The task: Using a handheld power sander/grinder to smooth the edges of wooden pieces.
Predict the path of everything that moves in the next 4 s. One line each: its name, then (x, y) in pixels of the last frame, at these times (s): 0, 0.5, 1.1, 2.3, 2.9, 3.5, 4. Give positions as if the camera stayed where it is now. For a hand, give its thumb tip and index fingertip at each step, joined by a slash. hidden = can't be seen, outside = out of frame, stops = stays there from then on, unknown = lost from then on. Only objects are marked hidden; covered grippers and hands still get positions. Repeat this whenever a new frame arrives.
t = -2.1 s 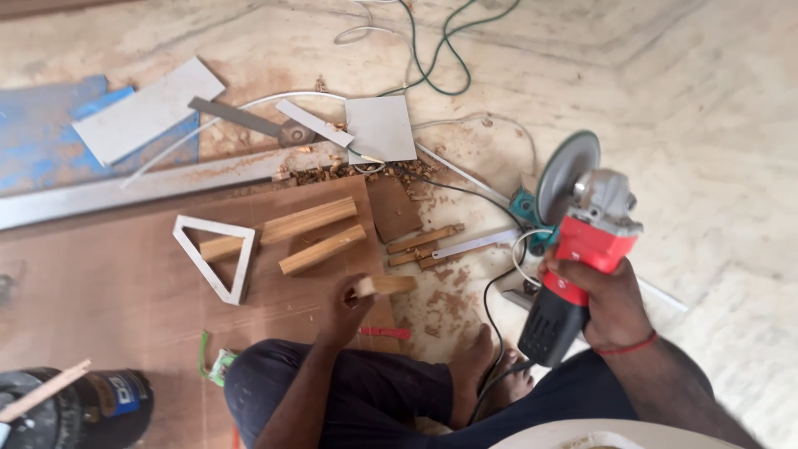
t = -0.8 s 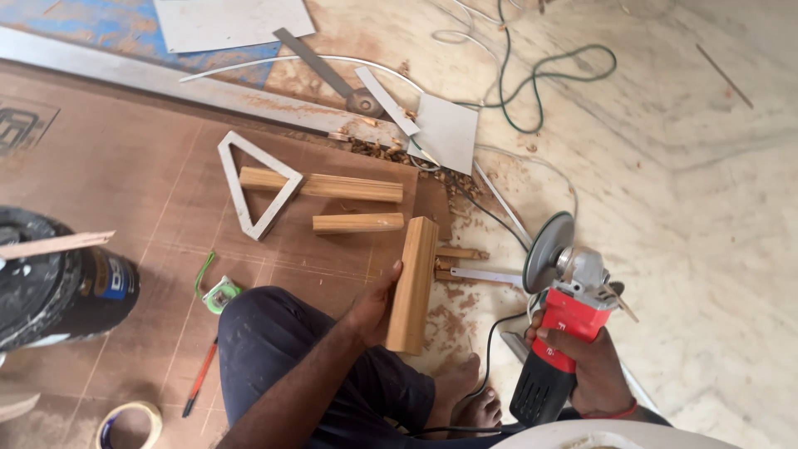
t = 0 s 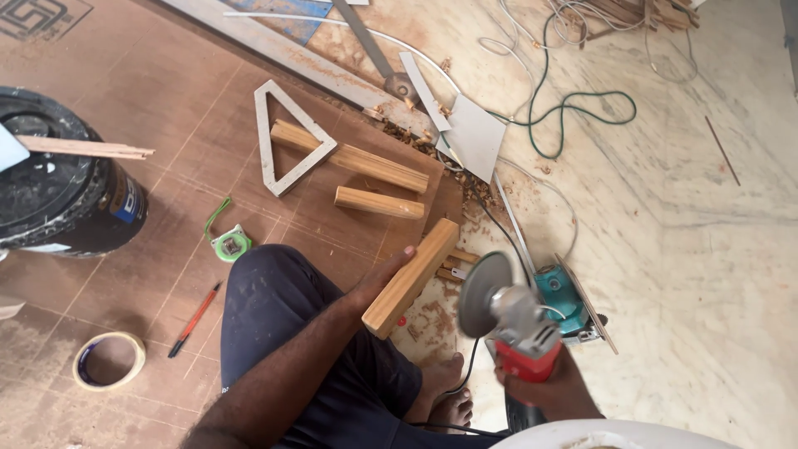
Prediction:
red and black angle grinder: (524, 343) (455, 369) (504, 332) (465, 373) (532, 306) (455, 363) (488, 337)
short wooden block: (410, 277) (420, 270) (418, 294) (422, 277) (417, 292) (422, 273) (409, 295)
left hand: (408, 252)/(422, 274) (420, 247)/(437, 256) (432, 262)/(446, 272) (423, 252)/(436, 260) (427, 260)/(440, 270) (420, 252)/(437, 261) (420, 256)/(436, 271)
right hand: (508, 378)/(509, 339) (453, 413)/(454, 364) (499, 373)/(499, 336) (467, 410)/(464, 366) (518, 346)/(520, 321) (455, 400)/(454, 351) (481, 376)/(483, 327)

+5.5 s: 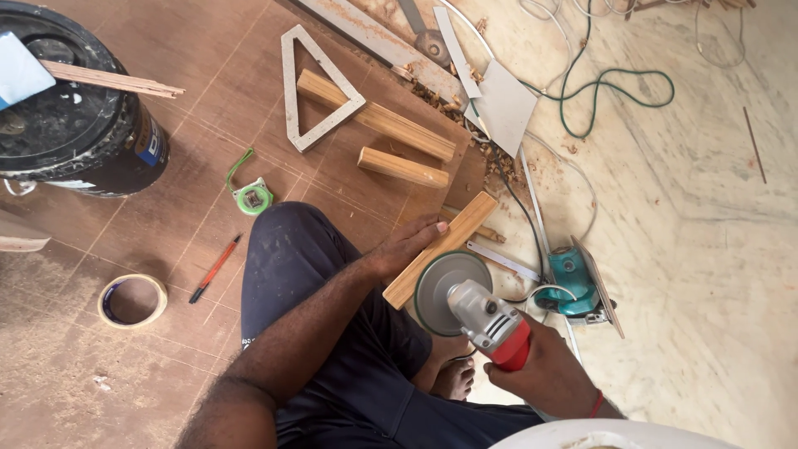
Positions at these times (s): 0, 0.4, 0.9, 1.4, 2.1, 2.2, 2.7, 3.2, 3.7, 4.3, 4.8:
red and black angle grinder: (496, 331) (479, 350) (540, 296) (493, 324) (516, 310) (534, 300) (624, 302) (685, 313) (638, 286) (572, 256) (558, 261)
short wooden block: (440, 249) (440, 251) (433, 260) (436, 248) (417, 265) (412, 270) (423, 222) (407, 154) (453, 166) (502, 168) (523, 182)
left hand: (442, 223)/(453, 233) (445, 229)/(449, 237) (443, 231)/(449, 239) (443, 224)/(452, 231) (434, 228)/(440, 248) (437, 231)/(442, 258) (424, 198)/(429, 204) (414, 175)/(411, 127) (461, 194)/(453, 158) (497, 204)/(503, 139) (512, 218)/(533, 152)
right hand: (486, 371)/(487, 319) (475, 386)/(471, 339) (525, 333)/(526, 304) (483, 358)/(485, 320) (503, 343)/(509, 300) (519, 336)/(526, 296) (604, 301)/(603, 286) (678, 308)/(677, 291) (643, 279)/(635, 261) (559, 270)/(544, 255) (537, 287)/(533, 263)

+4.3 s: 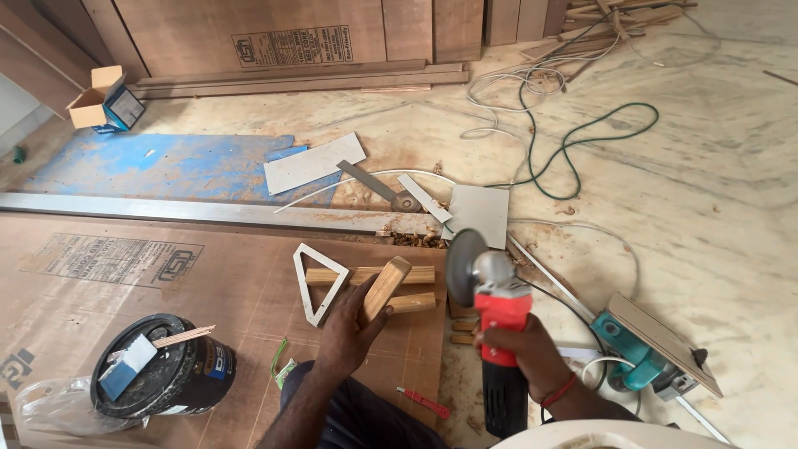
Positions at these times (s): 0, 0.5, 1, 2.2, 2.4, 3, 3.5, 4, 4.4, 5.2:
red and black angle grinder: (501, 318) (481, 329) (479, 337) (486, 339) (479, 341) (483, 343) (489, 356) (492, 354) (487, 356) (487, 360)
short wooden block: (383, 291) (393, 293) (391, 299) (390, 302) (392, 317) (390, 334) (390, 309) (383, 310) (382, 313) (342, 316)
left hand: (391, 313)/(375, 275) (396, 318)/(383, 274) (390, 323)/(384, 281) (386, 331)/(388, 302) (396, 340)/(396, 313) (399, 345)/(394, 320) (392, 344)/(383, 291) (381, 347)/(380, 292) (377, 351)/(384, 298) (355, 333)/(385, 293)
right hand: (488, 335)/(482, 328) (465, 358)/(466, 340) (469, 370)/(465, 345) (474, 377)/(472, 352) (466, 378)/(467, 351) (472, 381)/(473, 361) (477, 393)/(478, 371) stops

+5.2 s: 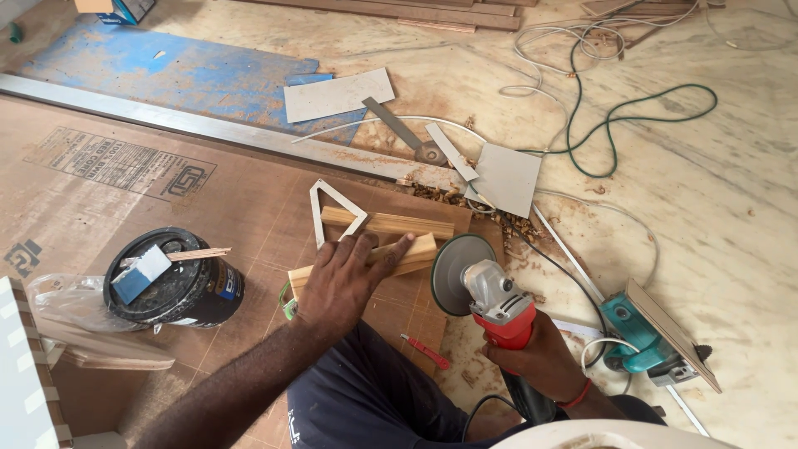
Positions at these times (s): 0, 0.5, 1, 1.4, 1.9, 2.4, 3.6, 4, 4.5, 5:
red and black angle grinder: (504, 318) (529, 305) (592, 304) (611, 329) (597, 324) (605, 320) (572, 333) (540, 334) (550, 337) (529, 341)
short wooden block: (368, 262) (331, 263) (351, 282) (369, 292) (373, 281) stops
short wooden block: (400, 251) (400, 251) (400, 251) (400, 251) (400, 251) (403, 247) (390, 270) (416, 253) (400, 238) (417, 237)
left hand: (369, 274)/(407, 237) (358, 261)/(391, 228) (379, 291)/(396, 268) (384, 307)/(387, 290) (405, 276)/(392, 244) (414, 271)/(404, 250) (449, 322)/(451, 289) (456, 320)/(458, 288) (433, 309)/(440, 280) (435, 317)/(444, 282)
right hand: (487, 352)/(491, 328) (507, 371)/(506, 342) (566, 322)/(566, 304) (595, 328)/(593, 313) (583, 325)/(580, 309) (591, 323)/(586, 309) (556, 347)/(560, 319) (519, 361)/(523, 337) (528, 363)/(530, 339) (513, 373)/(513, 342)

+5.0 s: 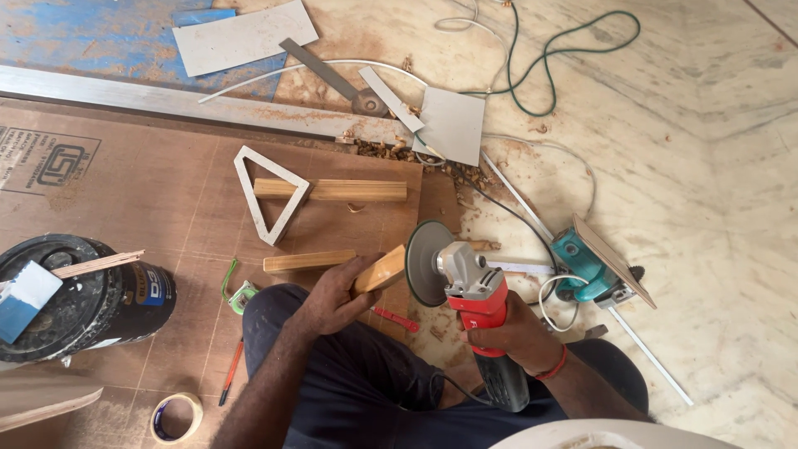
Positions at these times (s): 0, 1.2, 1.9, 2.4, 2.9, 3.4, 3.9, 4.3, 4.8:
short wooden block: (380, 271) (365, 264) (361, 269) (365, 288) (369, 296) (362, 298) (358, 295) (366, 303) (368, 292)
left hand: (378, 293)/(383, 253) (351, 284)/(359, 247) (353, 290)/(369, 251) (366, 289)/(368, 255) (375, 300)/(367, 263) (354, 292)/(352, 262) (346, 291)/(343, 260) (362, 299)/(360, 267) (360, 300)/(360, 261)

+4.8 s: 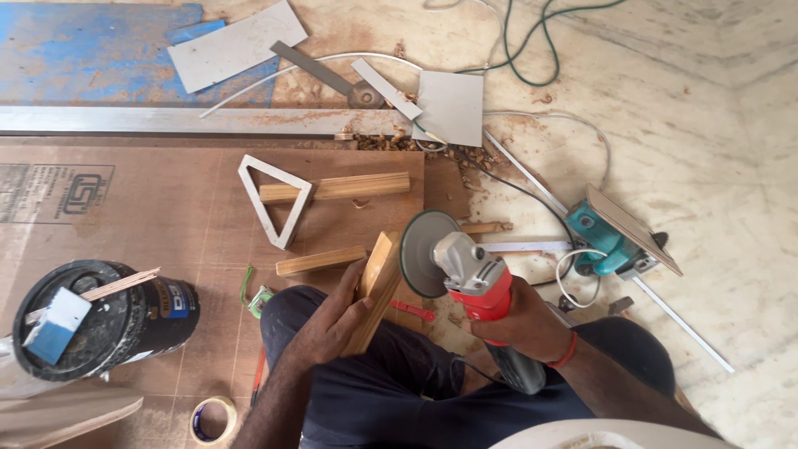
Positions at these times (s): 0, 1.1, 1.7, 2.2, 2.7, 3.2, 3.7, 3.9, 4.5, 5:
red and black angle grinder: (481, 291) (490, 303) (490, 303) (474, 314) (471, 323) (472, 314) (466, 319) (468, 319) (473, 312) (476, 311)
short wooden block: (374, 289) (370, 265) (364, 272) (341, 248) (329, 228) (319, 230) (314, 224) (317, 228) (338, 258) (341, 259)
left hand: (368, 298)/(366, 259) (352, 290)/(368, 245) (347, 288)/(362, 248) (348, 264)/(353, 230) (328, 233)/(348, 209) (320, 241)/(344, 212) (338, 228)/(347, 213) (335, 234)/(345, 216) (349, 260)/(347, 236) (348, 262)/(347, 237)
right hand: (469, 330)/(463, 299) (477, 343)/(467, 306) (479, 343)/(470, 307) (472, 357)/(463, 321) (465, 361)/(457, 318) (466, 355)/(460, 318) (464, 359)/(457, 322) (465, 361)/(456, 319) (467, 357)/(459, 321) (469, 355)/(462, 317)

